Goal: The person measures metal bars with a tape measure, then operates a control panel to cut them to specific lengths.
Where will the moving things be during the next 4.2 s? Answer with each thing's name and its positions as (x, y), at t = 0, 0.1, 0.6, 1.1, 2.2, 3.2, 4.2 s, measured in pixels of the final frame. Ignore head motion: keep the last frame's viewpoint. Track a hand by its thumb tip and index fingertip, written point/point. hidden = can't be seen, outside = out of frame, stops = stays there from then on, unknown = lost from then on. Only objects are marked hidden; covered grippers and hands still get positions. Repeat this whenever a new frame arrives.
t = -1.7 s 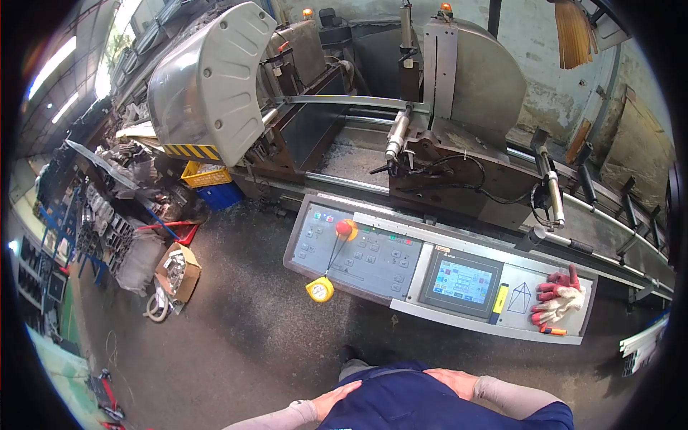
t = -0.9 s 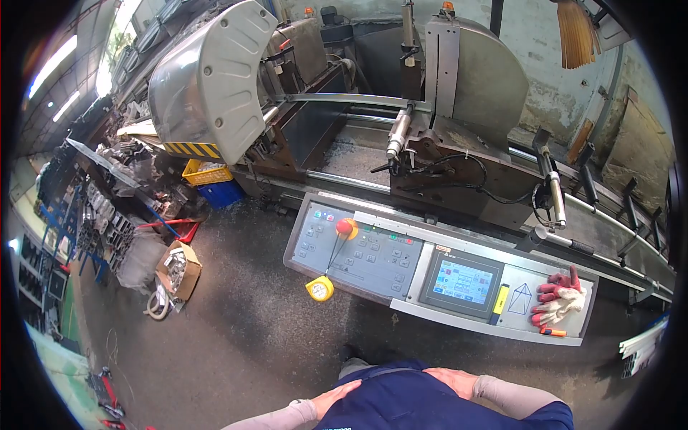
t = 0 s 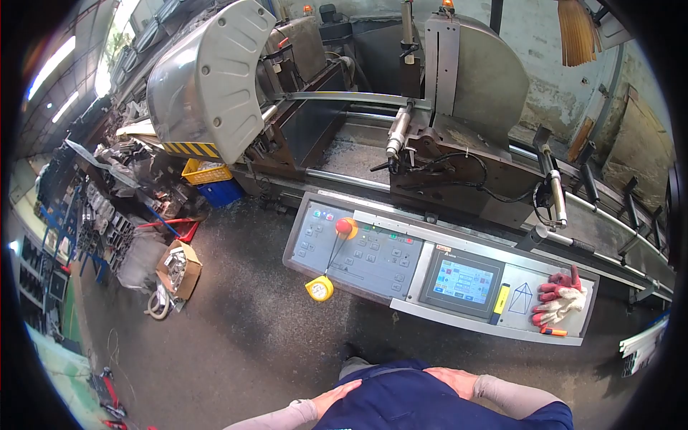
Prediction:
long flat metal strip: (457, 236) (457, 236) (457, 236) (457, 236) (461, 241) (399, 124) (294, 95)

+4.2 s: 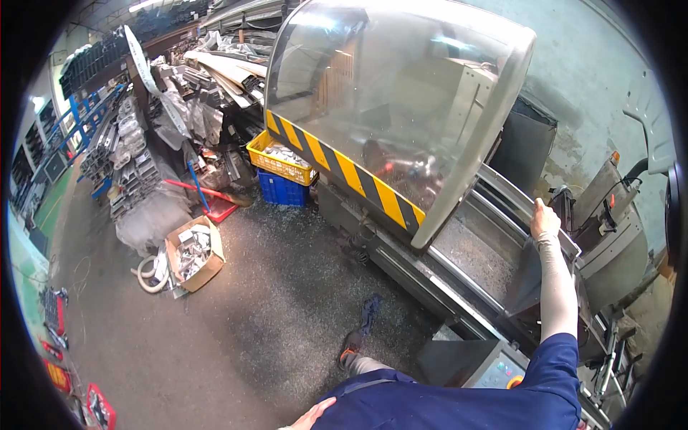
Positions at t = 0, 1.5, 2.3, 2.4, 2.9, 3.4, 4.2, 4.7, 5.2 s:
long flat metal strip: (505, 188) (531, 299) (325, 329) (313, 323) (240, 257) (288, 207) (361, 140) (364, 134) (371, 139)
right hand: (537, 209)/(538, 207) (527, 354)/(529, 361) (347, 347)/(365, 348) (339, 339)/(357, 340) (260, 249)/(269, 245) unknown

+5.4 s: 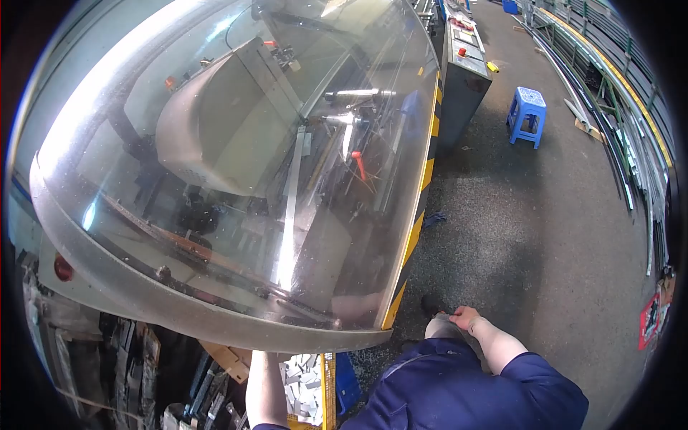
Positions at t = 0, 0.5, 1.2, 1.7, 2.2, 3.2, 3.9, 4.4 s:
long flat metal strip: (290, 210) (272, 289) (258, 357) (252, 367) (261, 387) (260, 407) (264, 382) (264, 390)
left hand: (288, 299)/(287, 309) (272, 389)/(276, 400) (254, 411)/(261, 419) (248, 429)/outside outside outside outside outside
right hand: (450, 319)/(455, 315) (448, 319)/(454, 315) (431, 321)/(438, 315) (424, 327)/(430, 322) (401, 327)/(406, 321) (414, 326)/(420, 319) (423, 325)/(429, 319) (408, 329)/(413, 322)

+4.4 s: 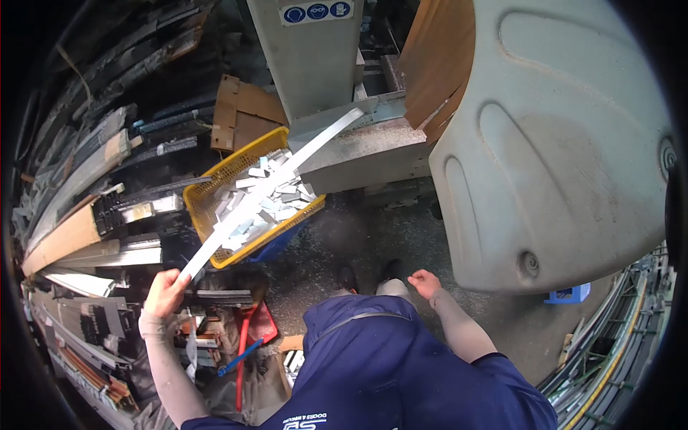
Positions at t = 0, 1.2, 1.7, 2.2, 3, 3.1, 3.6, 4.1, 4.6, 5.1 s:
long flat metal strip: (267, 188) (298, 177) (286, 187) (300, 194) (285, 191) (289, 185) (285, 187) (304, 180) (331, 161) (302, 185)
small cut aluminium piece: hidden hidden hidden (375, 127) (379, 126) (379, 127) (363, 131) (312, 154) stops
left hand: (189, 275)/(179, 292) (237, 228)/(230, 241) (223, 256)/(220, 274) (224, 256)/(216, 272) (196, 249)/(186, 268) (196, 250)/(186, 269) (204, 250)/(195, 269) (233, 235)/(225, 246) (275, 198)/(269, 207) (220, 229)/(216, 248)
right hand: (408, 279)/(414, 278) (415, 286)/(422, 282) (419, 292)/(425, 290) (415, 279)/(420, 277) (422, 285)/(428, 283) (420, 283)/(426, 281) (418, 286)/(424, 285) (418, 283)/(423, 280) (432, 299)/(439, 296) (416, 288)/(422, 285)

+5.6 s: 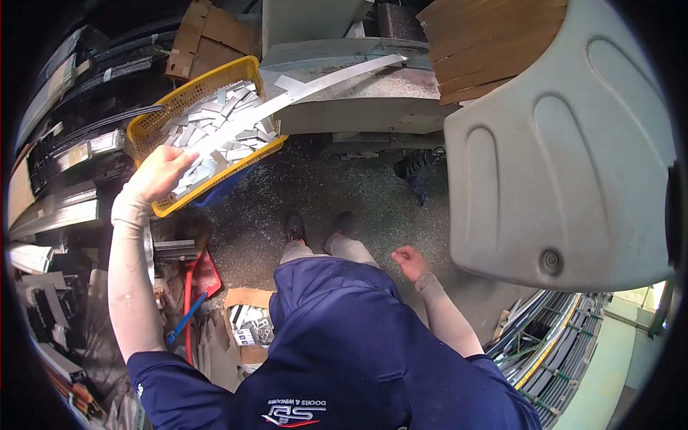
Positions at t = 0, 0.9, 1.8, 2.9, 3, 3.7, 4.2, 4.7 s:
long flat metal strip: (285, 100) (278, 122) (216, 119) (270, 118) (287, 112) (210, 127) (315, 113) (288, 115)
small cut aluminium piece: (290, 84) (290, 84) (297, 83) (282, 71) stops
left hand: (196, 153)/(185, 175) (163, 195)/(150, 219) (100, 207)/(86, 226) (154, 196)/(142, 218) (183, 183)/(167, 203) (123, 230)/(116, 252) (220, 177)/(208, 193) (180, 203)/(172, 221)
right hand: (393, 255)/(397, 252) (383, 247)/(388, 244) (387, 250)/(392, 248) (390, 255)/(394, 254) (389, 249)/(394, 246) (385, 257)/(389, 255) (381, 243)/(385, 240) (388, 267)/(392, 267)

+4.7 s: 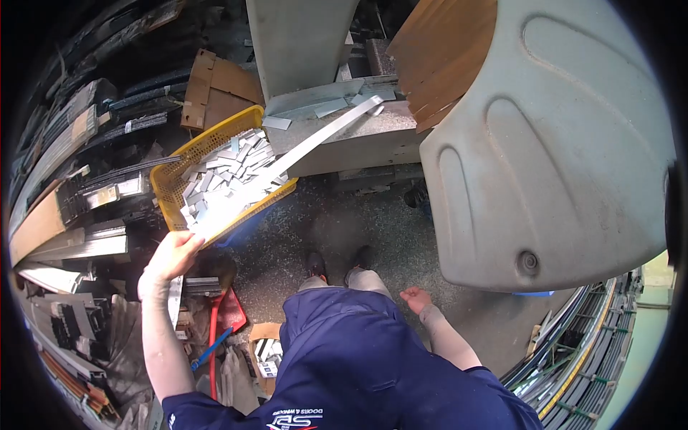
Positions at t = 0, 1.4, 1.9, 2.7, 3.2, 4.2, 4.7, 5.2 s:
long flat metal strip: (285, 162) (273, 164) (296, 147) (300, 146) (280, 147) (195, 178) (192, 190) (211, 194)
left hand: (200, 239)/(194, 254) (180, 257)/(174, 275) (209, 216)/(199, 233) (219, 206)/(206, 217) (189, 204)/(175, 213) (125, 261)/(119, 281) (131, 283)/(126, 303) (143, 283)/(140, 301)
right hand: (400, 293)/(405, 293) (388, 276)/(394, 275) (394, 291)/(400, 290) (391, 271)/(395, 268) (397, 288)/(402, 288) (385, 283)/(389, 282) (384, 271)/(389, 270) (381, 275)/(387, 274)

